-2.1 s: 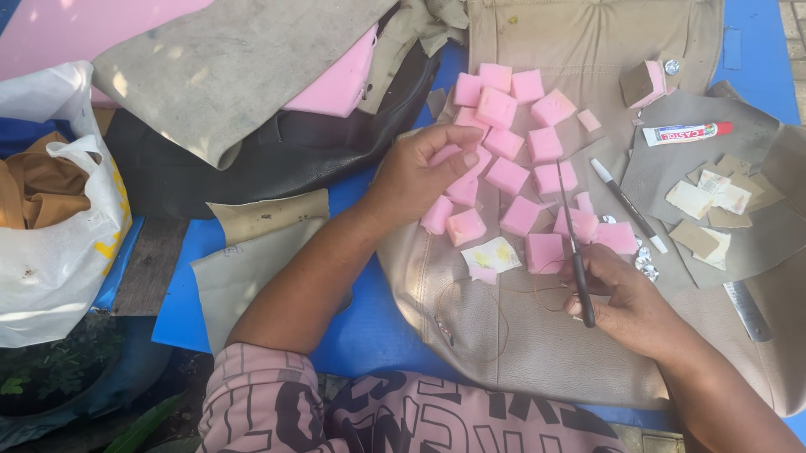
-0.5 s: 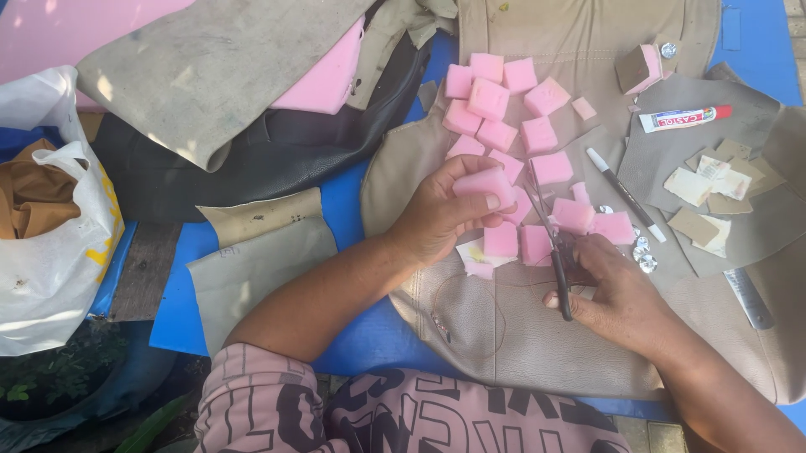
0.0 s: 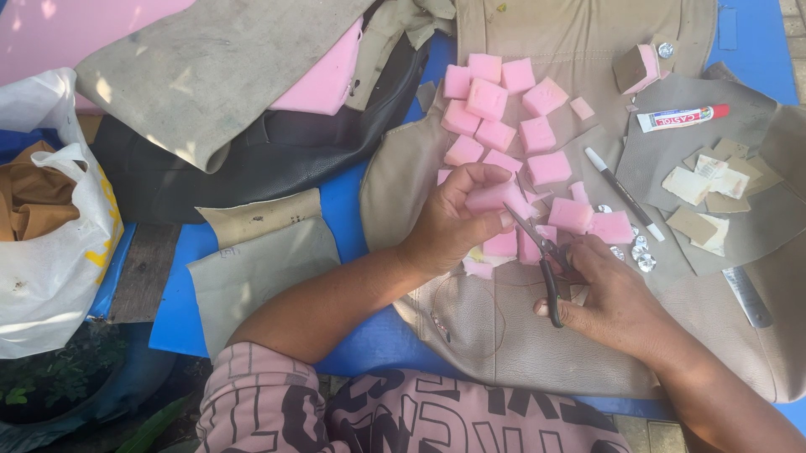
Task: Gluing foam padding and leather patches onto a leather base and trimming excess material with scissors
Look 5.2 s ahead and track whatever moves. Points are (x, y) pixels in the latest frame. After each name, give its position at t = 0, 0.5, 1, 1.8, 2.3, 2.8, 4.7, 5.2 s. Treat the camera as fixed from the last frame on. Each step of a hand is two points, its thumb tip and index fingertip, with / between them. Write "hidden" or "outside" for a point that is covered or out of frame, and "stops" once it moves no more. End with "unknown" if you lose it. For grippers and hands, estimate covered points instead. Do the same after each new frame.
green-handled scissors: (543, 247) (539, 243) (540, 243) (575, 229) (634, 214) (622, 273) (667, 216) (667, 216)
pink foam block: (495, 200) (487, 203) (490, 205) (505, 211) (473, 207) stops
grey rectangular leather piece: (248, 273) (248, 273) (248, 273) (248, 273) (248, 273) (291, 256) (283, 258) (283, 258)
left hand: (512, 220)/(506, 181) (501, 207)/(497, 186) (509, 211)/(509, 194) (507, 217)/(518, 185) (504, 216)/(517, 183) (619, 203)/(621, 187) unknown
right hand: (540, 309)/(569, 284) (555, 295)/(574, 293) (547, 297)/(575, 297) (562, 286)/(572, 283) (617, 283)/(618, 251) (618, 322)/(622, 327) unknown

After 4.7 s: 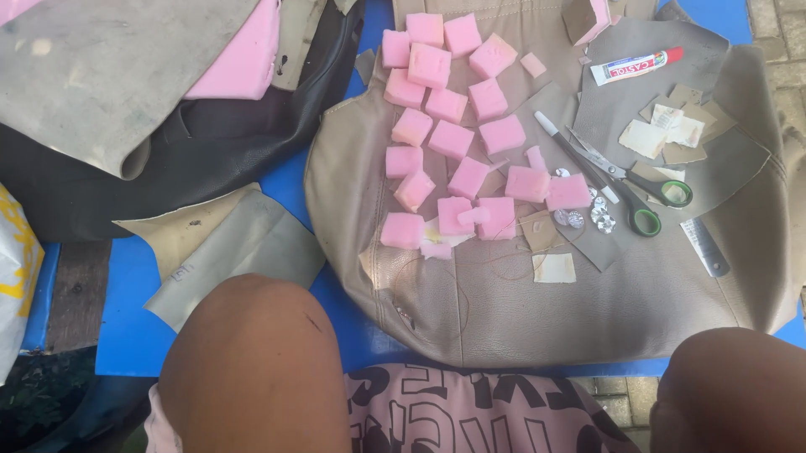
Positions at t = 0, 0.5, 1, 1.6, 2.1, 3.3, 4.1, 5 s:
needle with brown thread: (497, 271) (497, 271) (497, 271) (533, 216) (598, 241) (656, 299) (575, 277) (575, 277)
leather-covered foam pad with silver button: (586, 19) (586, 19) (586, 19) (586, 19) (586, 19) (586, 19) (586, 19) (547, 17)

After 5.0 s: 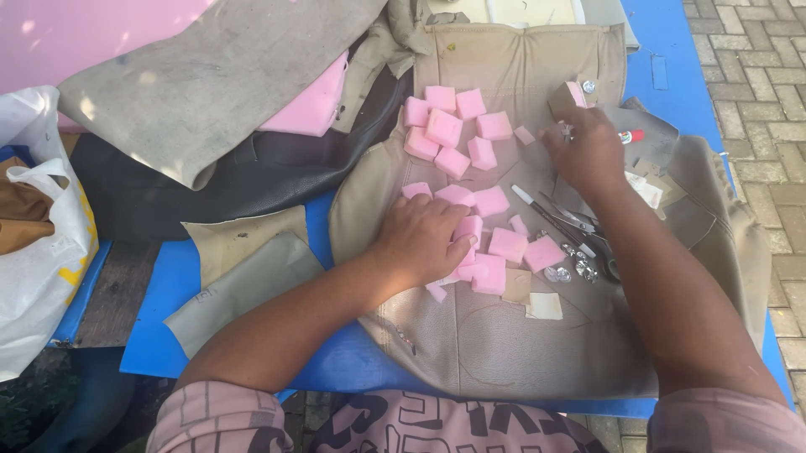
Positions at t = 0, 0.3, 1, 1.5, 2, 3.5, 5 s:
Castol glue tube: (625, 137) (625, 137) (625, 137) (625, 137) (606, 108) (639, 176) (608, 217)
red glue cap: (637, 135) (637, 135) (637, 135) (637, 135) (593, 147) (549, 333) (549, 333)
pink foam block: (481, 152) (481, 152) (498, 166) (490, 236) (474, 235) (493, 260) (505, 244)
left hand: (466, 240)/(463, 215) (446, 169)/(448, 154) (477, 187)/(466, 159) (489, 227)/(511, 212) (499, 214)/(498, 216) (493, 263)/(509, 230) (497, 250)/(510, 219)
right hand: (543, 133)/(555, 119) (557, 93)/(577, 105) (490, 184)/(500, 149) (652, 175)/(646, 170) (592, 138)/(596, 127) (637, 200)/(645, 204) (602, 218)/(578, 226)

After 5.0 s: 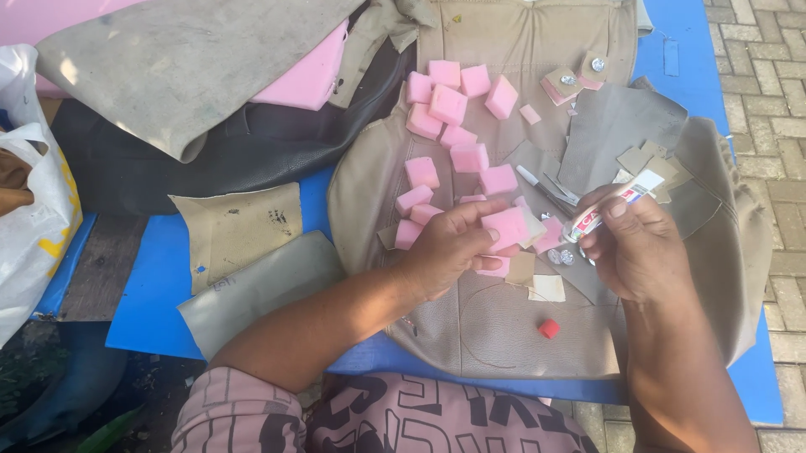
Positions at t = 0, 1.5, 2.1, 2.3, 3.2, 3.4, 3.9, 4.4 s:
Castol glue tube: (615, 204) (640, 273) (636, 279) (637, 280) (646, 299) (633, 295) (679, 269) (630, 281)
pink foam block: (505, 229) (536, 259) (538, 264) (538, 263) (537, 259) (537, 264) (524, 248) (533, 256)
left hand: (497, 234)/(512, 203) (531, 290)/(543, 228) (534, 296)/(544, 234) (534, 294)/(544, 234) (529, 285)/(543, 229) (530, 289)/(543, 236) (520, 268)/(527, 208) (528, 276)/(542, 230)
right hand: (608, 205)/(583, 212) (599, 256)/(623, 261) (593, 257)/(619, 265) (592, 258)/(619, 266) (603, 270)/(628, 278) (592, 269)/(620, 275) (629, 265)/(652, 261) (588, 271)/(609, 271)

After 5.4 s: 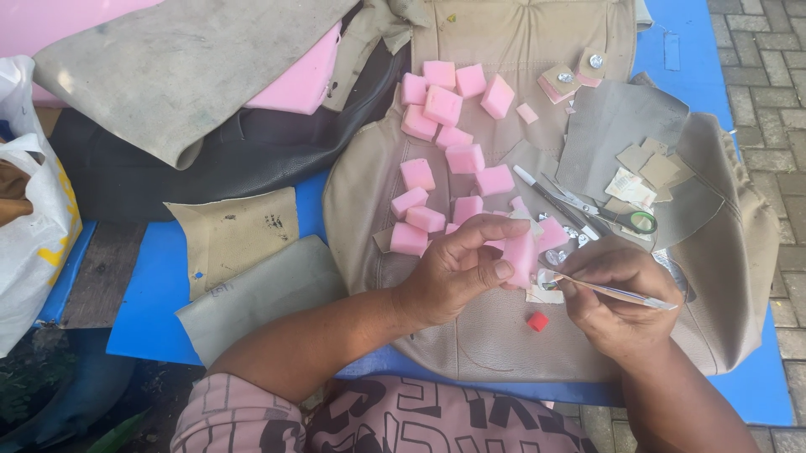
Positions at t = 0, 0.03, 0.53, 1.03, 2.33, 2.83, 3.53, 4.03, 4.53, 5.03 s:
Castol glue tube: (611, 292) (611, 293) (614, 196) (584, 195) stops
pink foam block: (518, 258) (516, 258) (502, 220) (490, 210) (502, 303) (499, 306) (505, 261) (517, 229) stops
tan leather patch with pale backing: (514, 218) (514, 218) (514, 218) (518, 222) (508, 260) (510, 263) (561, 222) (516, 247) stops
left hand: (508, 266)/(523, 226) (505, 263)/(520, 223) (477, 223)/(500, 193) (471, 214)/(483, 179) (522, 275)/(507, 286) (522, 274)/(536, 284) (494, 241)/(522, 242) (502, 236)/(514, 211) (514, 259)/(514, 224) (511, 254)/(515, 219)
right hand: (566, 279)/(586, 280) (564, 281)/(585, 282) (610, 214)/(616, 194) (539, 243)/(524, 227) (544, 260)/(557, 247) (664, 211)/(653, 207) (595, 223)/(604, 201) (547, 243)/(552, 234) (540, 242)/(549, 233) (523, 251)/(532, 217)

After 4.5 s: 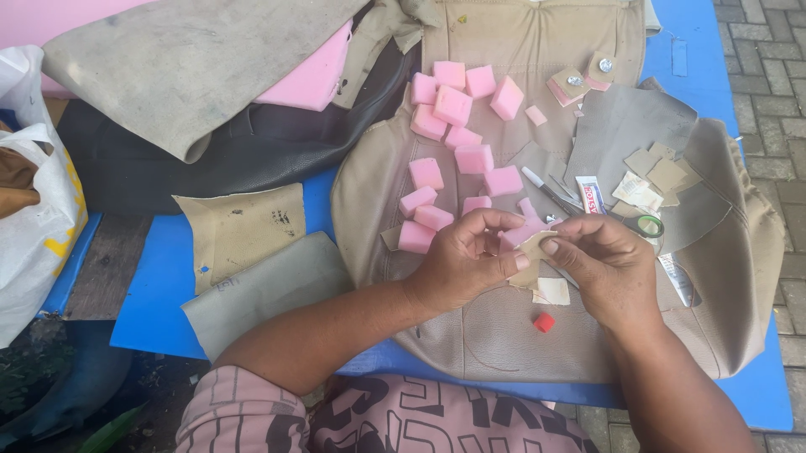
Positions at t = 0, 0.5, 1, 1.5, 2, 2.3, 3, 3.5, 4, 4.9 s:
Castol glue tube: (592, 198) (592, 198) (592, 198) (592, 198) (592, 198) (592, 198) (592, 198) (592, 198) (590, 199) (633, 208)
pink foam block: (521, 235) (526, 233) (526, 236) (535, 238) (536, 256) (525, 243) (501, 230) (496, 228) (502, 235) (512, 241)
cream square leather patch: (550, 291) (550, 291) (550, 291) (550, 291) (550, 291) (550, 291) (548, 292) (555, 262) (561, 281) (561, 281)
left hand: (522, 261)/(522, 226) (519, 256)/(523, 221) (521, 249)/(527, 223) (524, 264)/(522, 232) (508, 255)/(538, 226) (514, 256)/(515, 203) (492, 231)/(504, 209) (493, 225)/(500, 205) (493, 239)/(509, 214) (505, 252)/(519, 217)
right hand: (548, 244)/(557, 236) (530, 253)/(539, 219) (546, 241)/(535, 223) (529, 266)/(533, 220) (559, 263)/(544, 225) (529, 266)/(539, 232) (556, 286)/(549, 283) (567, 267)/(562, 255) (592, 213)/(612, 196) (597, 239)/(605, 219)

